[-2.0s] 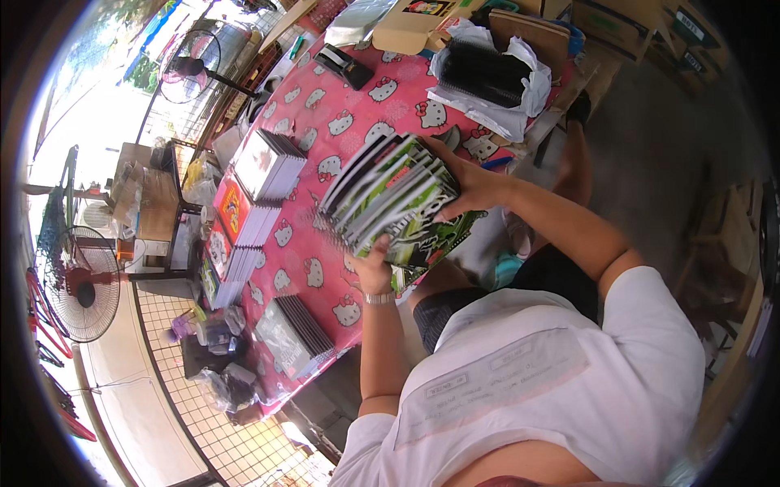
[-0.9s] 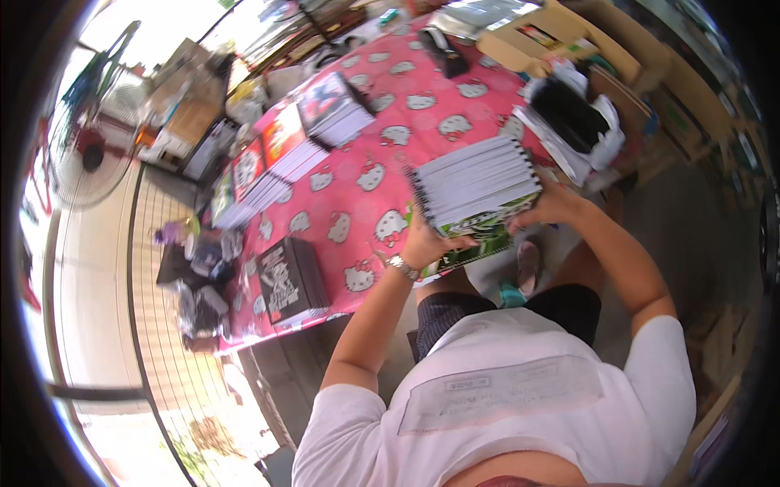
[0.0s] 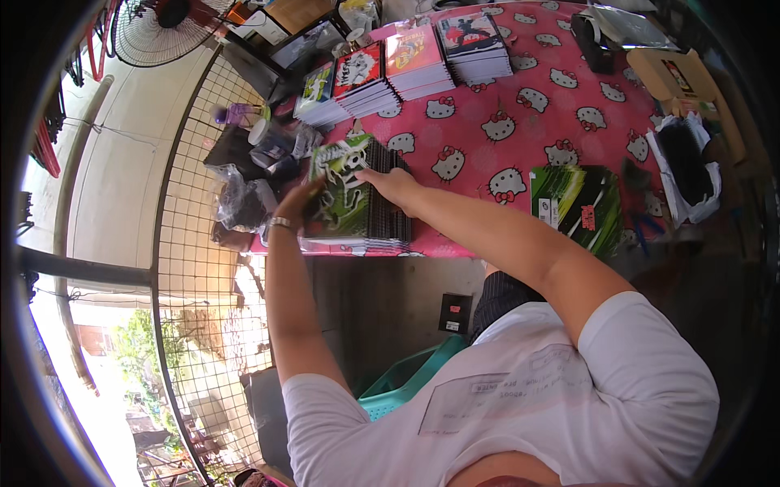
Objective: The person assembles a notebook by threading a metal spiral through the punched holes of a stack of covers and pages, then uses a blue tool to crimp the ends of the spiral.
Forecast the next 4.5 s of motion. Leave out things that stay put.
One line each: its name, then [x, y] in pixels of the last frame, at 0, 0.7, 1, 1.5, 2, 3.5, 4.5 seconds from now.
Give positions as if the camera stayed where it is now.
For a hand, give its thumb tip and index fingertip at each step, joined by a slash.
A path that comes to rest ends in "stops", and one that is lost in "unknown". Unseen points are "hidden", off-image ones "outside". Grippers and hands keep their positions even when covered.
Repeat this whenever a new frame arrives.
stack of green soccer spiral notebooks: [356, 189] [356, 191] [384, 191] stops
green soccer notebook: [575, 207] [575, 207] [575, 207] [575, 207] [575, 207] [569, 186] [568, 186]
black metal spiral: hidden hidden hidden hidden [675, 146] [619, 216] [615, 208]
left hand: [317, 177]/[325, 183] [316, 180]/[324, 186] [370, 163]/[342, 139] [347, 177]/[328, 169] [576, 251]/[584, 227] [591, 206]/[598, 196] [594, 207]/[604, 193]
right hand: [351, 174]/[377, 184] [527, 117]/[514, 106] [668, 176]/[673, 164] [666, 165]/[665, 158] [677, 149]/[679, 142] [622, 221]/[620, 203] [616, 218]/[623, 198]

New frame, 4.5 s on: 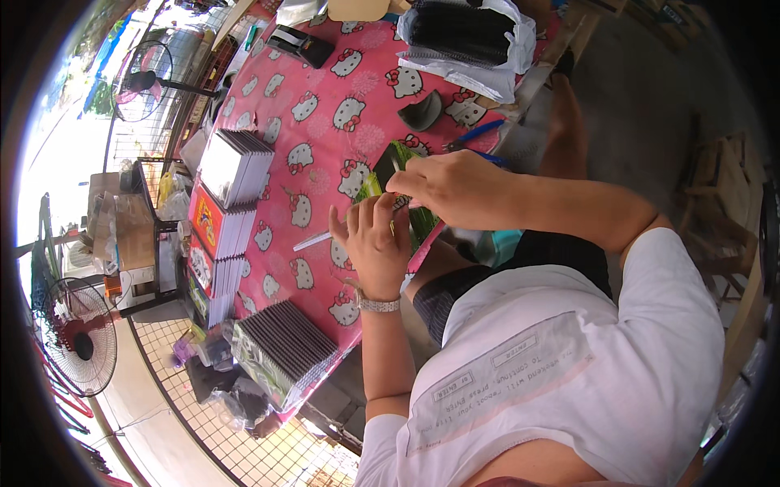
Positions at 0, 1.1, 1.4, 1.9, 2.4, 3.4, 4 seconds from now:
green soccer notebook: [360, 225] [361, 223] [363, 228] [372, 228] [378, 233] [395, 223] [398, 222]
black metal spiral: [405, 202] [453, 198] [464, 204] [504, 198] [476, 226] [449, 204] [431, 209]
dark curved rubber pad: [420, 112] [411, 113] [394, 145] [420, 209] [401, 210] [382, 195] [357, 212]
left hand: [400, 209]/[391, 193] [394, 222]/[389, 207] [395, 225]/[370, 219] [410, 234]/[387, 223] [415, 232]/[377, 213] [356, 234]/[338, 221] [359, 236]/[343, 228]
right hand: [418, 205]/[401, 185] [400, 129]/[397, 106] [389, 159]/[384, 148] [436, 216]/[403, 225] [401, 233]/[391, 220] [375, 222]/[361, 218] [364, 236]/[355, 227]

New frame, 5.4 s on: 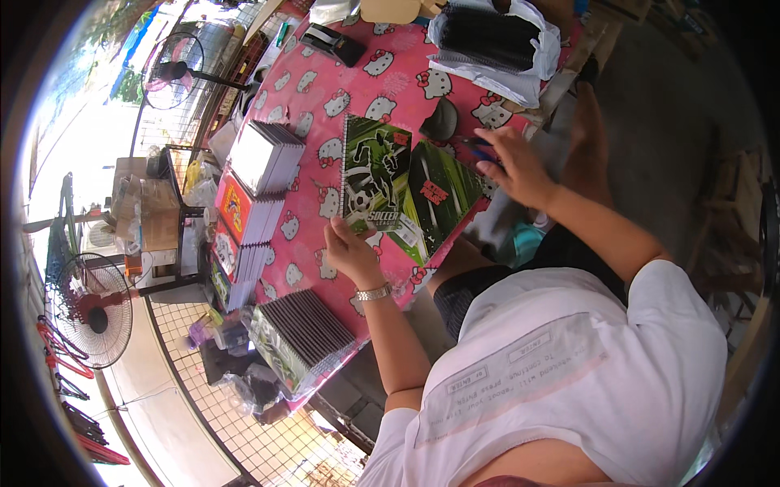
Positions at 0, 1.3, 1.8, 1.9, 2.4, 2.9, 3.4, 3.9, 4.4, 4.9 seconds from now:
green soccer notebook: [375, 177] [381, 168] [381, 168] [382, 168] [337, 239] [346, 259] stops
green soccer notebook: [436, 197] [436, 197] [436, 197] [436, 197] [436, 197] [432, 192] [380, 208] [383, 198] stops
black metal spiral: [344, 167] [351, 166] [350, 166] [351, 165] [304, 250] hidden hidden hidden hidden hidden
black metal spiral: hidden hidden hidden hidden hidden [463, 56] [447, 147] [430, 178] [427, 178] [424, 182]
blue-handled pliers: [480, 149] [380, 227] [378, 226] [376, 225] [463, 146] [503, 124] stops
left hand: [344, 216]/[344, 219] [350, 230]/[342, 218] [348, 230]/[342, 220] [348, 231]/[342, 222] [328, 285]/[326, 284] [465, 217]/[456, 200] [398, 217]/[401, 196] [410, 193]/[400, 180] [409, 191]/[410, 168] [416, 188]/[407, 173]
right hand: [480, 169]/[479, 133] [386, 244]/[368, 215] [383, 243]/[366, 215] [382, 241]/[367, 215] [464, 159]/[467, 136] [469, 57]/[461, 51] [448, 152]/[431, 142] [437, 176]/[419, 172] [438, 185]/[424, 161] [429, 186]/[422, 175]

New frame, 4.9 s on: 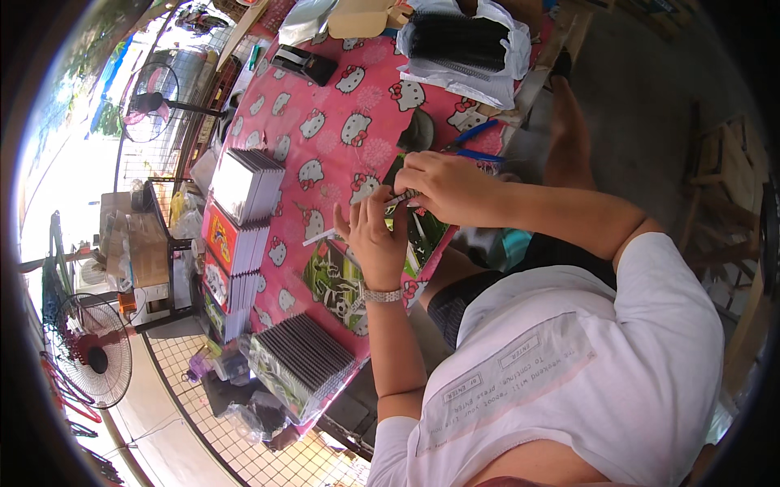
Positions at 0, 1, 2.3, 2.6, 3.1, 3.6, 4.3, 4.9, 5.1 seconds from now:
green soccer notebook: [363, 222] [374, 224] [382, 239] [386, 237] [405, 227] [415, 225] [405, 234] [415, 213] [396, 200]
black metal spiral: [406, 197] [453, 221] [462, 218] [448, 222] [463, 199] [440, 207] [400, 235] [385, 213] [352, 192]
dark curved rubber pad: [417, 131] [412, 141] [399, 217] [382, 207] [396, 212] [379, 213] [362, 236] [375, 130] [399, 133]
left hand: [399, 203]/[388, 189] [401, 221]/[393, 209] [416, 236]/[370, 216] [376, 243]/[334, 217] [378, 242]/[353, 225] [362, 252]/[350, 246] [365, 253]/[344, 237] [351, 242]/[337, 238] [335, 250]/[336, 244]
right hand: [411, 200]/[403, 190] [420, 151]/[408, 133] [429, 219]/[392, 222] [417, 215]/[378, 211] [430, 199]/[382, 206] [399, 226]/[368, 227] [379, 238]/[358, 238] [381, 149]/[381, 127] [402, 140]/[399, 115]

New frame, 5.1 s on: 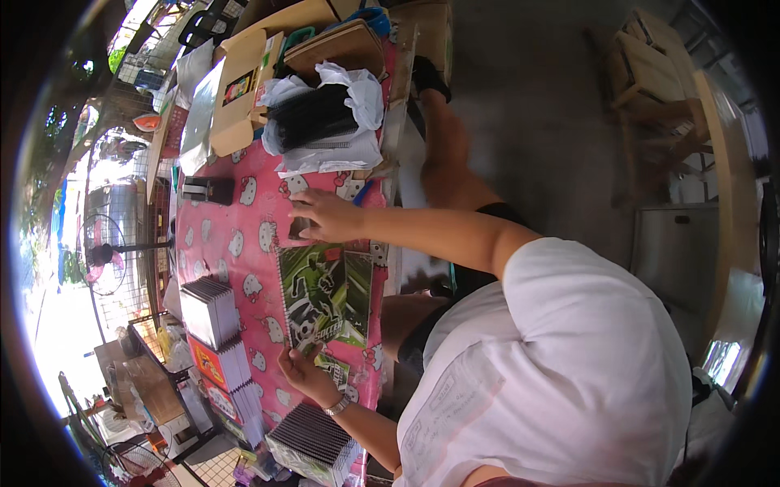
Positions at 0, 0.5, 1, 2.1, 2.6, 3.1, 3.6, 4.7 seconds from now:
green soccer notebook: [313, 296] [318, 305] [308, 308] [302, 332] [300, 318] [296, 330] [319, 379] [291, 386]
green soccer notebook: [356, 304] [356, 304] [356, 304] [356, 304] [356, 304] [356, 304] [356, 304] [323, 305]
black metal spiral: [283, 298] [286, 308] [273, 322] [286, 318] [286, 305] [288, 314] hidden hidden
blue-handled pliers: [362, 192] [362, 192] [362, 192] [320, 274] [322, 373] [336, 375] [331, 240] [331, 240]
left hand: [290, 351]/[291, 345] [285, 358]/[284, 351] [288, 365]/[285, 361] [301, 350]/[298, 347] [309, 350]/[304, 346] [310, 360]/[301, 355] [286, 365]/[274, 361] [324, 316]/[313, 309]
right hand: [304, 235]/[293, 214] [568, 141]/[567, 145] [455, 144]/[450, 139] [337, 275]/[316, 252] [340, 357]/[312, 347] [338, 360]/[328, 347] [338, 194]/[326, 180] [342, 261]/[324, 266]

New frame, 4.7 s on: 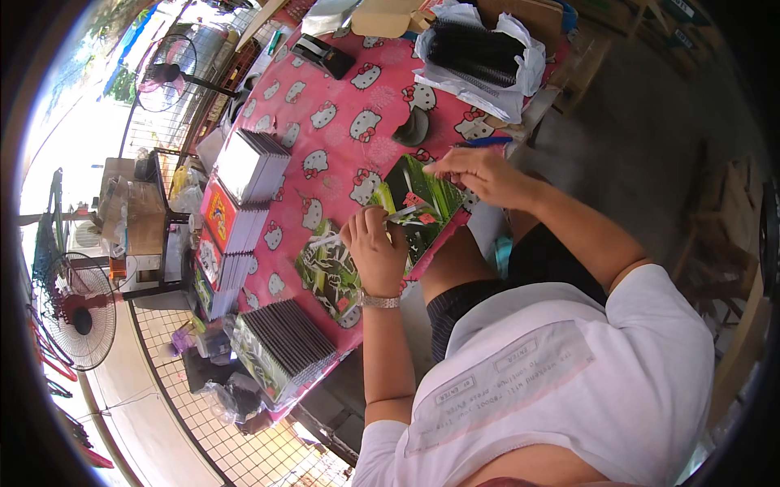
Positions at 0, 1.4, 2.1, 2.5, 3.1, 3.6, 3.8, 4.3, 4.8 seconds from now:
green soccer notebook: [412, 209] [369, 240] [368, 246] [373, 255] [383, 255] [397, 244] [398, 246] [401, 239] [404, 242]
black metal spiral: [441, 178] [422, 223] [452, 235] [471, 239] [465, 233] [464, 220] [465, 226] [447, 218] [433, 233]
dark curved rubber pad: [412, 127] [412, 127] [421, 230] [416, 243] [400, 219] [405, 225] [400, 229] [395, 218] [373, 237]
left hand: [389, 225]/[385, 212] [412, 231]/[409, 211] [407, 249]/[392, 237] [421, 255]/[394, 249] [389, 261]/[361, 249] [400, 250]/[379, 245] [389, 253]/[373, 245] [373, 256]/[356, 252] [375, 258]/[357, 251]
right hand: [449, 181]/[429, 176] [428, 223]/[414, 204] [445, 233]/[404, 238] [443, 249]/[401, 251] [417, 222]/[380, 225] [428, 232]/[400, 232] [426, 235]/[388, 239] [412, 224]/[375, 230] [399, 239]/[368, 243]

